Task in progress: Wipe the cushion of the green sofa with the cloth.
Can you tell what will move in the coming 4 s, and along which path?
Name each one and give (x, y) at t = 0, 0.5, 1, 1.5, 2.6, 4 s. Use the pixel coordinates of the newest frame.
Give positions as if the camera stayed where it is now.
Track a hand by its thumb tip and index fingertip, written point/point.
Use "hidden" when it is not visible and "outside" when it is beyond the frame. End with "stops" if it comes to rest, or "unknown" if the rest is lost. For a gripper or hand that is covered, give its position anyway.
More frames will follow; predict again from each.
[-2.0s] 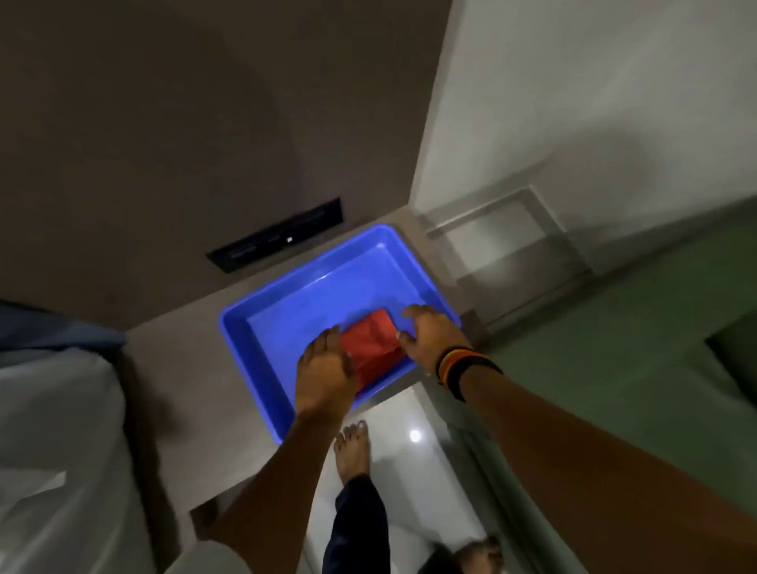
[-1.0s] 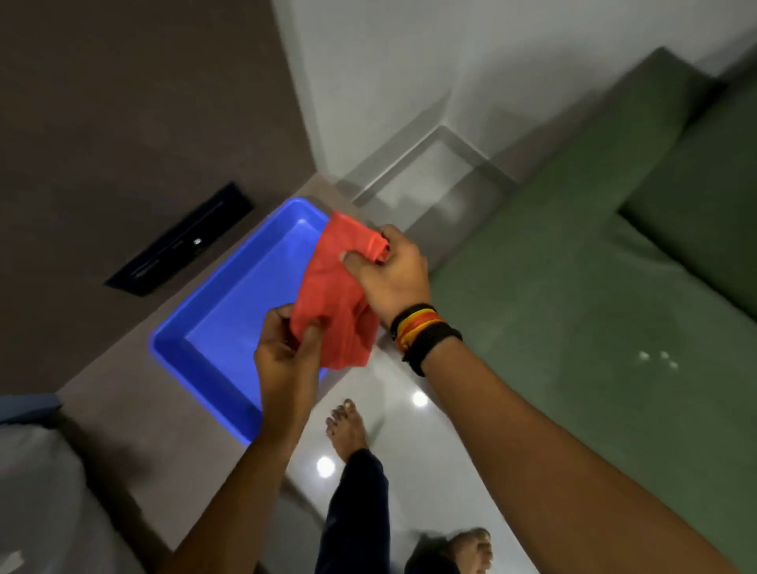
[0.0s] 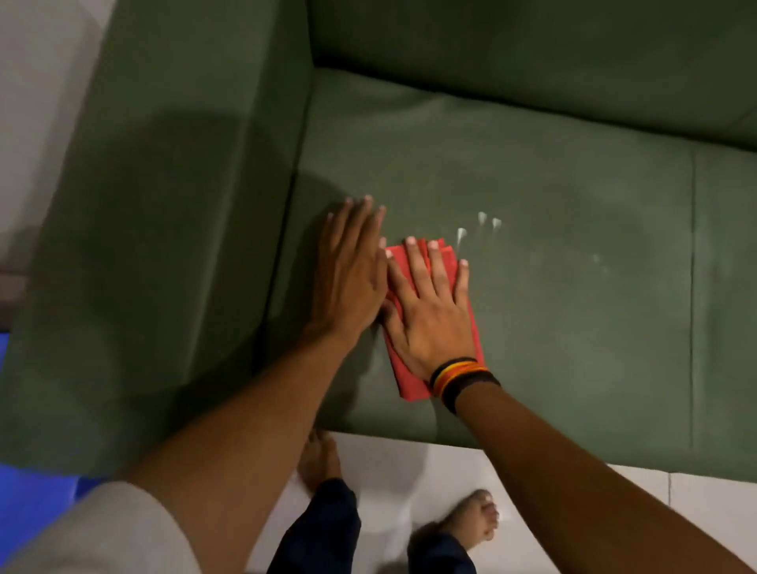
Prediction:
red cloth: (432, 320) (458, 302) (481, 270) (528, 189) (661, 346) (747, 273)
left hand: (375, 242)/(371, 214) (376, 235)/(374, 191) (375, 235)/(371, 191) (374, 234)/(370, 191) (620, 244)/(628, 208) (748, 243)/(748, 210)
right hand: (386, 304)/(391, 255) (428, 278)/(447, 236) (457, 247)/(475, 208) (518, 169)/(524, 135) (652, 325)/(670, 285) (728, 262)/(732, 219)

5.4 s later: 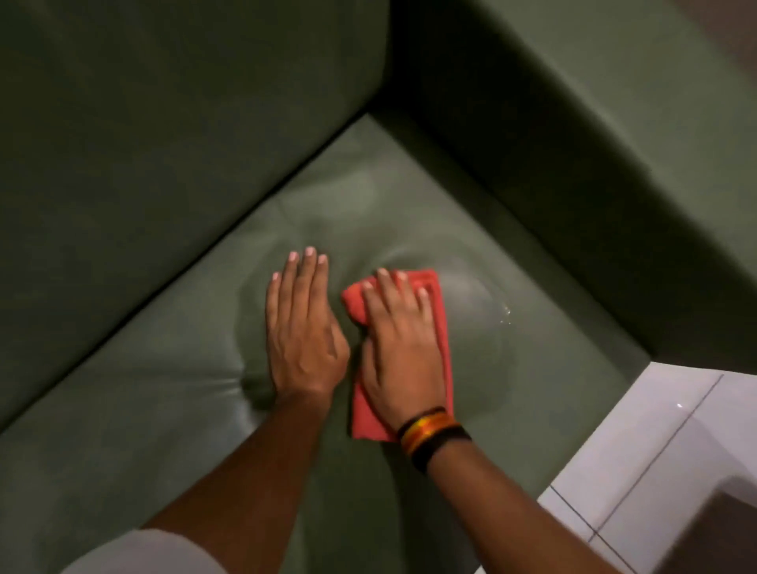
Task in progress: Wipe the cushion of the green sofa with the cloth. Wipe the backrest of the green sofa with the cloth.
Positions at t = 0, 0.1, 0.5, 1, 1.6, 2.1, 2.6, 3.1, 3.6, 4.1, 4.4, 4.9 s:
red cloth: (400, 355) (385, 281) (466, 411) (465, 529) (507, 487) (15, 507) (43, 24) (108, 20) (257, 27) outside outside (111, 193)
left hand: (318, 303)/(312, 257) (318, 302)/(311, 258) (317, 306)/(312, 259) (264, 426)/(273, 373) (244, 491)/(257, 427) unknown
right hand: (372, 343)/(368, 282) (357, 271)/(349, 216) (448, 394)/(467, 332) (449, 513)/(465, 449) (533, 475)/(565, 430) (135, 452)/(295, 309) outside outside outside outside outside (177, 138)/(225, 106)

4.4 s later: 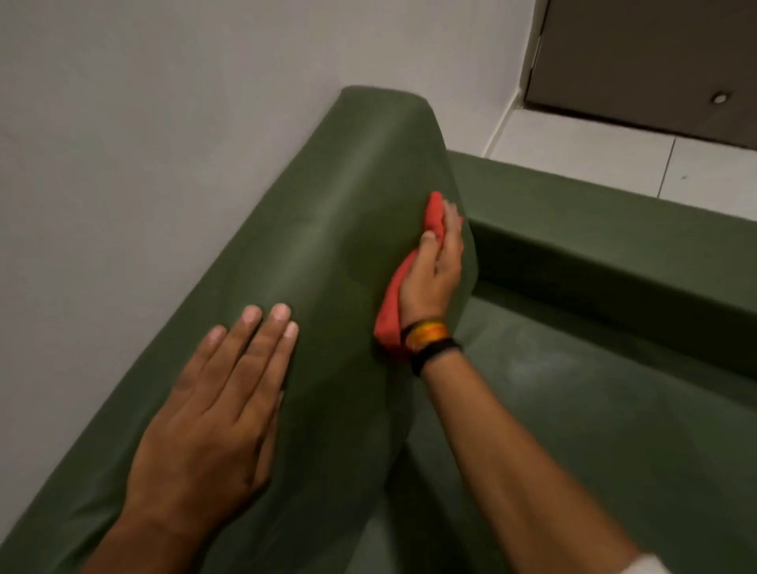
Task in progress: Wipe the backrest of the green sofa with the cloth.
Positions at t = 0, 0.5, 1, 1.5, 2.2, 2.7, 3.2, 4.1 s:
red cloth: (406, 281) (391, 412) outside outside outside outside outside outside
left hand: (267, 385)/(280, 318) (268, 387)/(276, 323) outside/(86, 558) outside outside outside outside outside
right hand: (430, 238)/(446, 208) (422, 372)/(432, 343) outside (293, 550)/(329, 488) outside/(208, 554) outside/(313, 562) outside outside

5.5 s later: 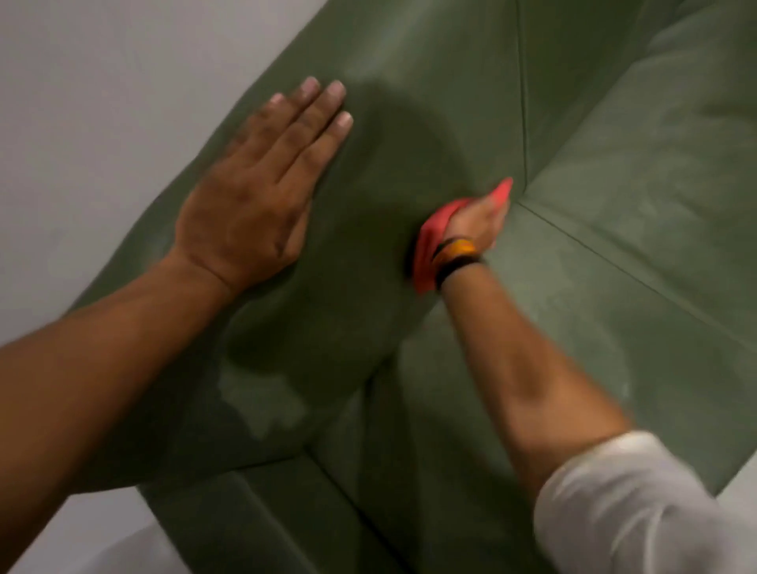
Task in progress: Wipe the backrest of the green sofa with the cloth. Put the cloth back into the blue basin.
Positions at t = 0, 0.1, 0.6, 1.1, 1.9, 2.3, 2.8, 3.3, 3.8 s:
red cloth: (447, 227) (492, 167) (489, 197) (596, 140) (617, 118) (550, 208) (635, 431) outside outside
left hand: (298, 171)/(329, 103) (301, 167)/(334, 100) (310, 171)/(321, 110) (387, 139)/(403, 49) outside outside (556, 420)/(555, 418) outside outside
right hand: (506, 187)/(499, 187) (549, 127)/(534, 139) (549, 149)/(532, 159) (640, 94)/(611, 103) (590, 148)/(603, 117) (562, 227)/(537, 212) (633, 371)/(577, 408) outside outside

